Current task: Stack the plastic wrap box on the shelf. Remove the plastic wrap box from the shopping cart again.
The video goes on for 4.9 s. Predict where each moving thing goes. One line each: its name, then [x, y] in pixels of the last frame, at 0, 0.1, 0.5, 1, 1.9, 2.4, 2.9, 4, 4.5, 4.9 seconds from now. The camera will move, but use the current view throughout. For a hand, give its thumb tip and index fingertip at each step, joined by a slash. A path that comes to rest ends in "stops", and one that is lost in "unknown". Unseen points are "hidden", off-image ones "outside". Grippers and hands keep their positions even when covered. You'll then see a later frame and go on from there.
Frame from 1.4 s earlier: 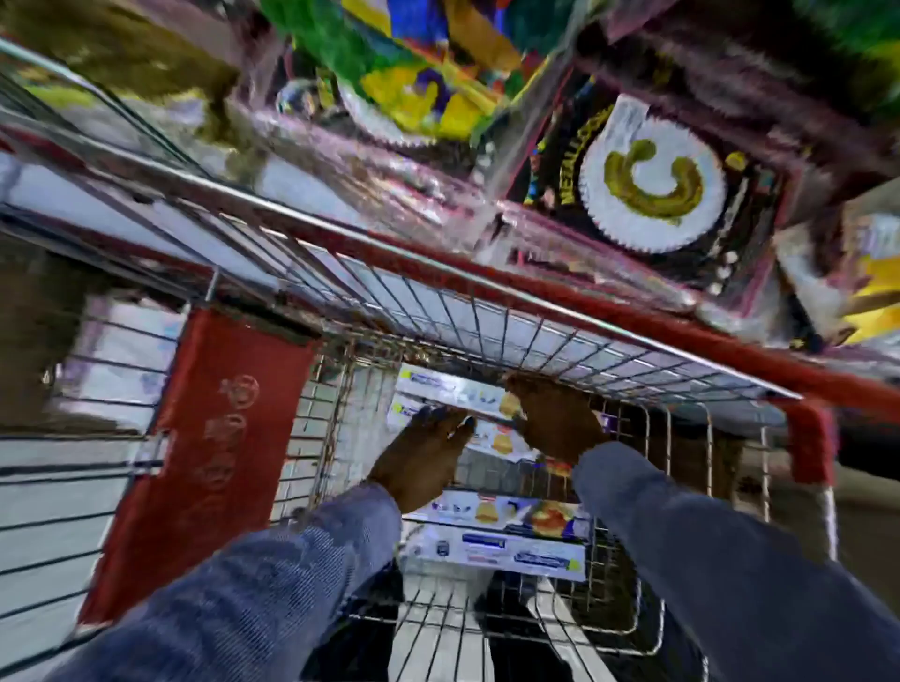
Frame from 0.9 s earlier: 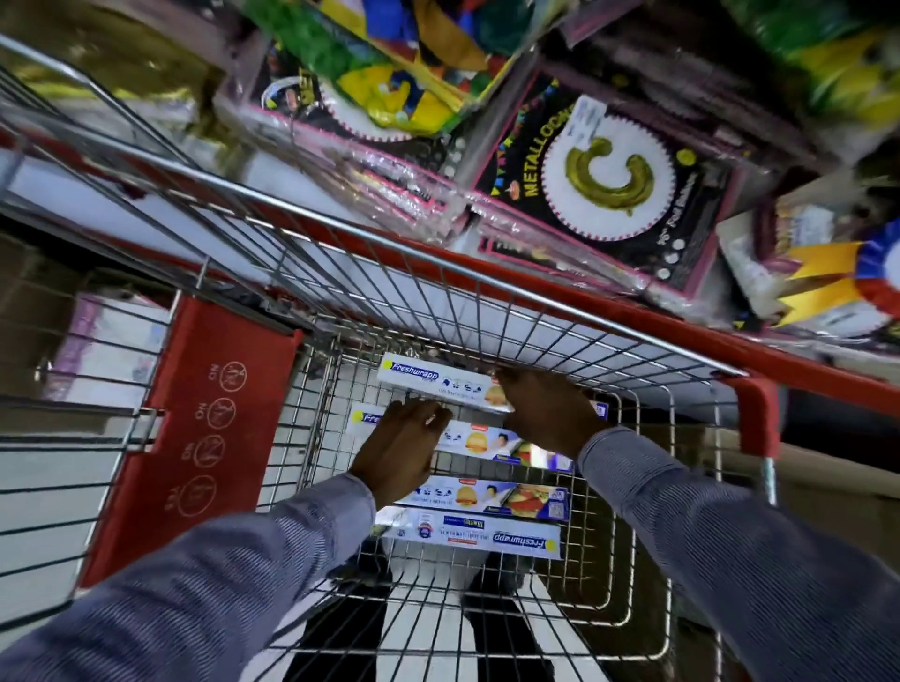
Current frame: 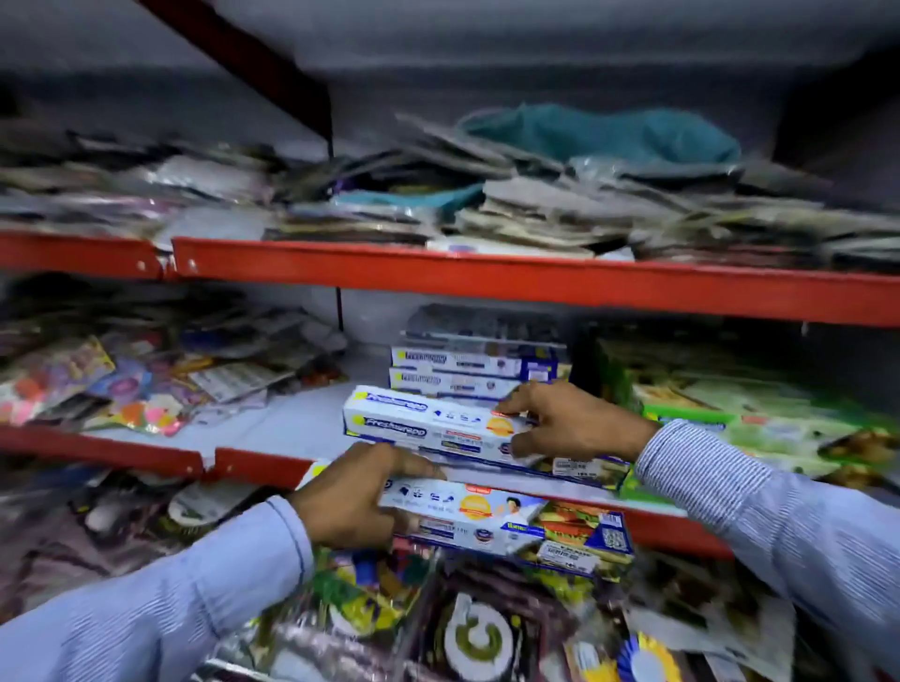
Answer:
white Freshwrapp plastic wrap box: [485, 436] [486, 415] [477, 393] [476, 382] stops
white Freshwrapp plastic wrap box: [471, 518] [476, 484] [470, 454] [469, 410] [474, 399] [477, 407] stops
white Freshwrapp plastic wrap box: outside outside outside outside outside outside outside outside outside [442, 512]
white Freshwrapp plastic wrap box: outside outside outside outside outside outside outside outside outside [424, 621]
left hand: [411, 523]/[442, 475] [423, 490]/[448, 446] [431, 455]/[450, 420] [443, 404]/[451, 377] [444, 401]/[459, 374] [450, 465]/[438, 407] outside outside outside [384, 634]/[406, 576]
right hand: [506, 448]/[496, 429] [511, 423]/[499, 407] [489, 395]/[485, 375] [502, 373]/[496, 370] [497, 389]/[504, 379] [500, 437]/[515, 390] outside outside outside [460, 522]/[474, 502]

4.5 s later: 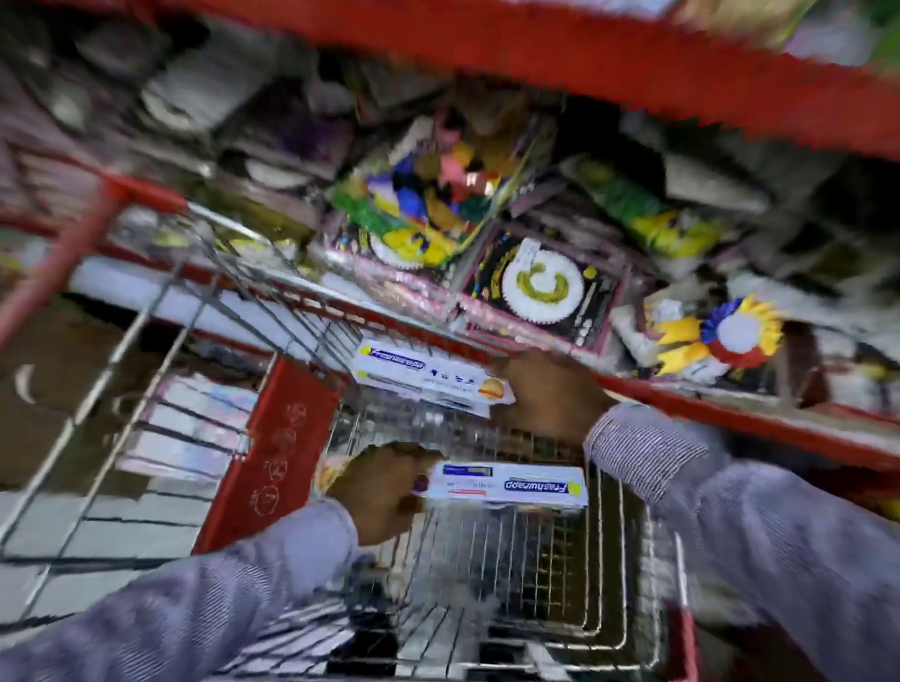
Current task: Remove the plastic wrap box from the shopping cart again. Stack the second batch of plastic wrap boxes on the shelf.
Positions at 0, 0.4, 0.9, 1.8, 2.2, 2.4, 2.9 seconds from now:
white Freshwrapp plastic wrap box: [471, 385] outside outside outside outside stops
white Freshwrapp plastic wrap box: [453, 481] [530, 199] outside outside outside outside outside
left hand: [417, 495]/[438, 452] [435, 239]/[472, 163] outside outside outside outside outside
right hand: [485, 414]/[484, 373] [609, 32]/[638, 10] outside outside outside outside outside

